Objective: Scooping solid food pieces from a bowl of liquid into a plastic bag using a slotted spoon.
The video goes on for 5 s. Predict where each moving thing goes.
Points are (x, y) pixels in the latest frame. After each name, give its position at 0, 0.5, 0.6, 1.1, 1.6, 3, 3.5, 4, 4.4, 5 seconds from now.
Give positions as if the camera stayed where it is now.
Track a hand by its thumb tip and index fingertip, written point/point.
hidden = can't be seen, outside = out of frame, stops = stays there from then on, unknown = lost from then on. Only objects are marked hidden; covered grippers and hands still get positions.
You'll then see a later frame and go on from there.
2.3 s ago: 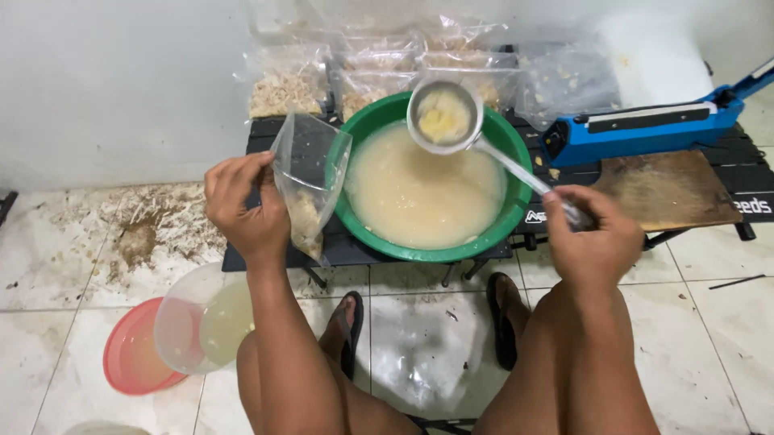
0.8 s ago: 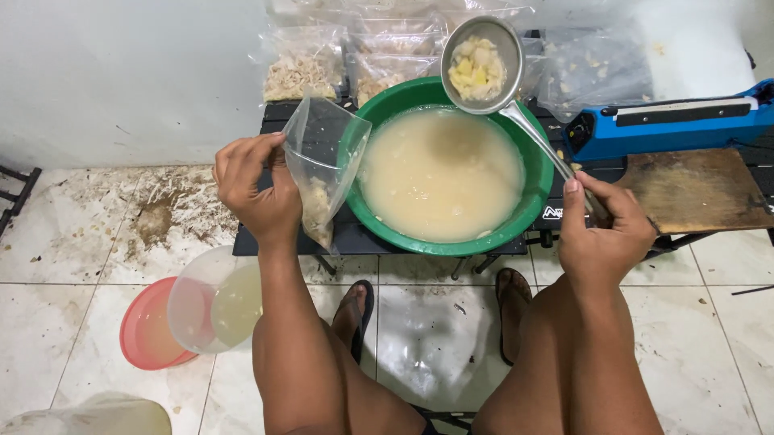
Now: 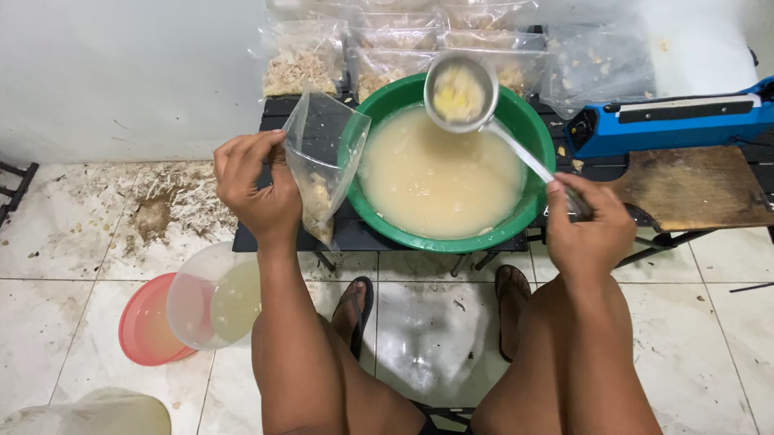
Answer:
metal strainer ladle: (468, 100) (462, 114) (476, 77) (469, 94) (472, 119) (481, 73) (492, 69) (454, 134) (463, 110) (471, 97)
right hand: (557, 186)/(562, 176) (553, 188)/(560, 179) (565, 179)/(571, 171) (560, 187)/(566, 174) (563, 192)/(569, 184) (570, 179)/(585, 172) (562, 187)/(563, 183) (558, 202)/(558, 201) (565, 205)/(553, 199) (553, 209)/(529, 182)

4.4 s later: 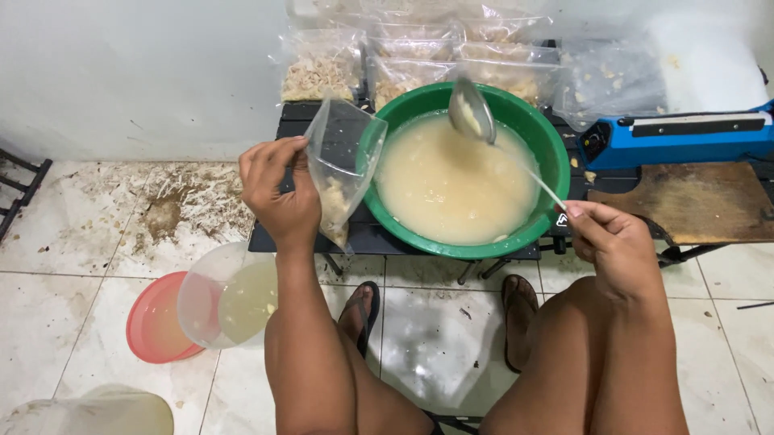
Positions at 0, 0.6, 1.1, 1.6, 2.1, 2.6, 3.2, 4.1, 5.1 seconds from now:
metal strainer ladle: (475, 118) (484, 106) (424, 97) (361, 132) (342, 147) (347, 148) (341, 148) (352, 152) (355, 153)
clear plastic bag with food pieces: (341, 170) (340, 170) (345, 172) (338, 189) (333, 186) (335, 186) (326, 184) (341, 192) (334, 190)
left hand: (303, 152)/(307, 141) (306, 152)/(310, 145) (310, 152)/(313, 142) (304, 151)/(307, 140) (301, 151)/(303, 142) (302, 152)/(303, 142) (290, 160)/(288, 146) (317, 167)/(323, 156) (299, 157)/(305, 156)
right hand: (574, 213)/(561, 207) (563, 217)/(539, 190) (577, 198)/(550, 182) (531, 169)/(516, 151) (485, 162)/(464, 147) (492, 160)/(473, 145) (506, 137)/(472, 129) (521, 177)/(472, 165) (531, 181)/(482, 169)

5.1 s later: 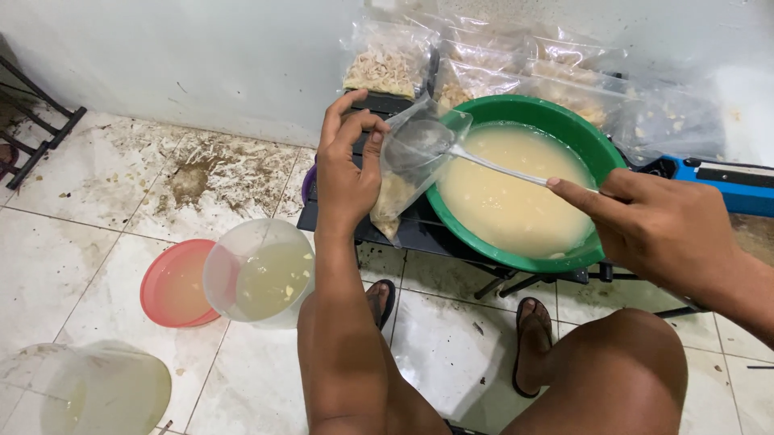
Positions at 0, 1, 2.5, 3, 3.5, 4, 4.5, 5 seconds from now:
metal strainer ladle: (426, 144) (428, 140) (565, 152) (553, 181) (512, 206) (485, 214) (502, 200) (502, 189)
clear plastic bag with food pieces: (405, 174) (404, 175) (419, 165) stops
right hand: (602, 203)/(557, 182) (614, 198)/(562, 170) (659, 234)/(656, 215) (677, 260)/(662, 244) (643, 277)/(624, 266) (624, 271)/(600, 261) (630, 265)/(610, 260) (619, 255)/(599, 250)

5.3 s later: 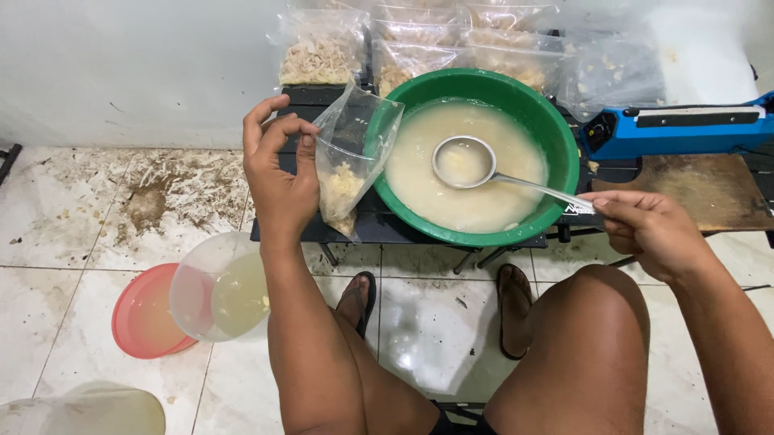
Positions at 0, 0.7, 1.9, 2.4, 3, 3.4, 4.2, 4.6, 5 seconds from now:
metal strainer ladle: (472, 166) (464, 162) (474, 148) (472, 128) (459, 128) (455, 132) (437, 156) (443, 151) (480, 130)
right hand: (601, 202)/(578, 202) (591, 200)/(568, 201) (593, 195)/(577, 192) (575, 176)/(561, 172) (564, 172)/(550, 169) (569, 176)/(553, 174) (555, 192)/(537, 187) (563, 197)/(545, 193) (595, 200)/(578, 191)

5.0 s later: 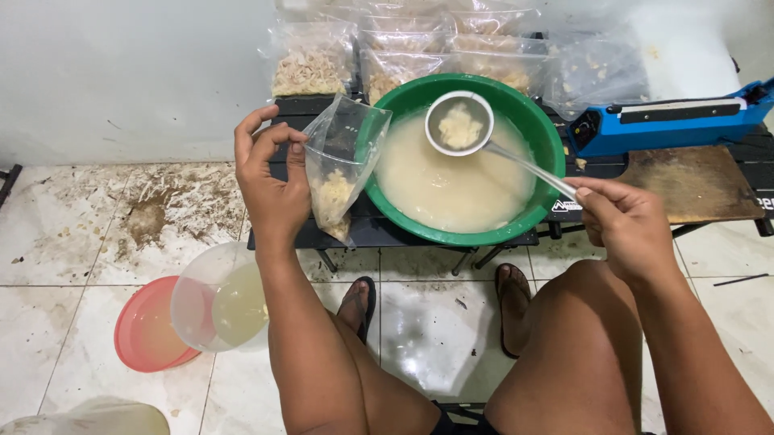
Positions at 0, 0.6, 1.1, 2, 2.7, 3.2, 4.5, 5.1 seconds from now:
metal strainer ladle: (467, 129) (497, 87) (493, 89) (465, 115) (480, 126) (471, 132) (474, 119) (475, 126)
right hand: (582, 193)/(565, 184) (597, 193)/(591, 170) (579, 194)/(572, 178) (549, 226)/(537, 210) (545, 232)/(550, 215) (544, 234)/(550, 218) (550, 229)/(555, 220) (553, 236)/(557, 228)

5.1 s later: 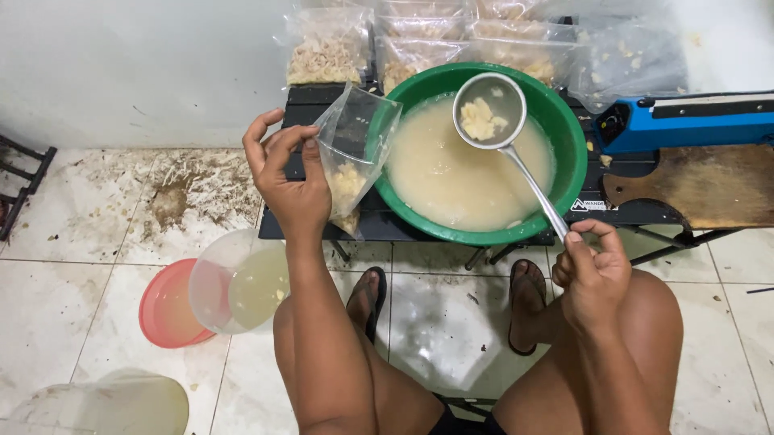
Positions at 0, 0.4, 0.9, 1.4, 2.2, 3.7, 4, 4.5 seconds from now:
left hand: (316, 137)/(319, 132) (309, 134)/(322, 130) (307, 131)/(323, 128) (310, 131)/(324, 129) (306, 130)/(322, 130) stops
right hand: (573, 238)/(578, 230) (580, 235)/(584, 225) (568, 234)/(575, 222) (562, 235)/(561, 226) (558, 238)/(541, 255) (564, 241)/(544, 257) (560, 240)/(542, 256) (569, 242)/(549, 259)

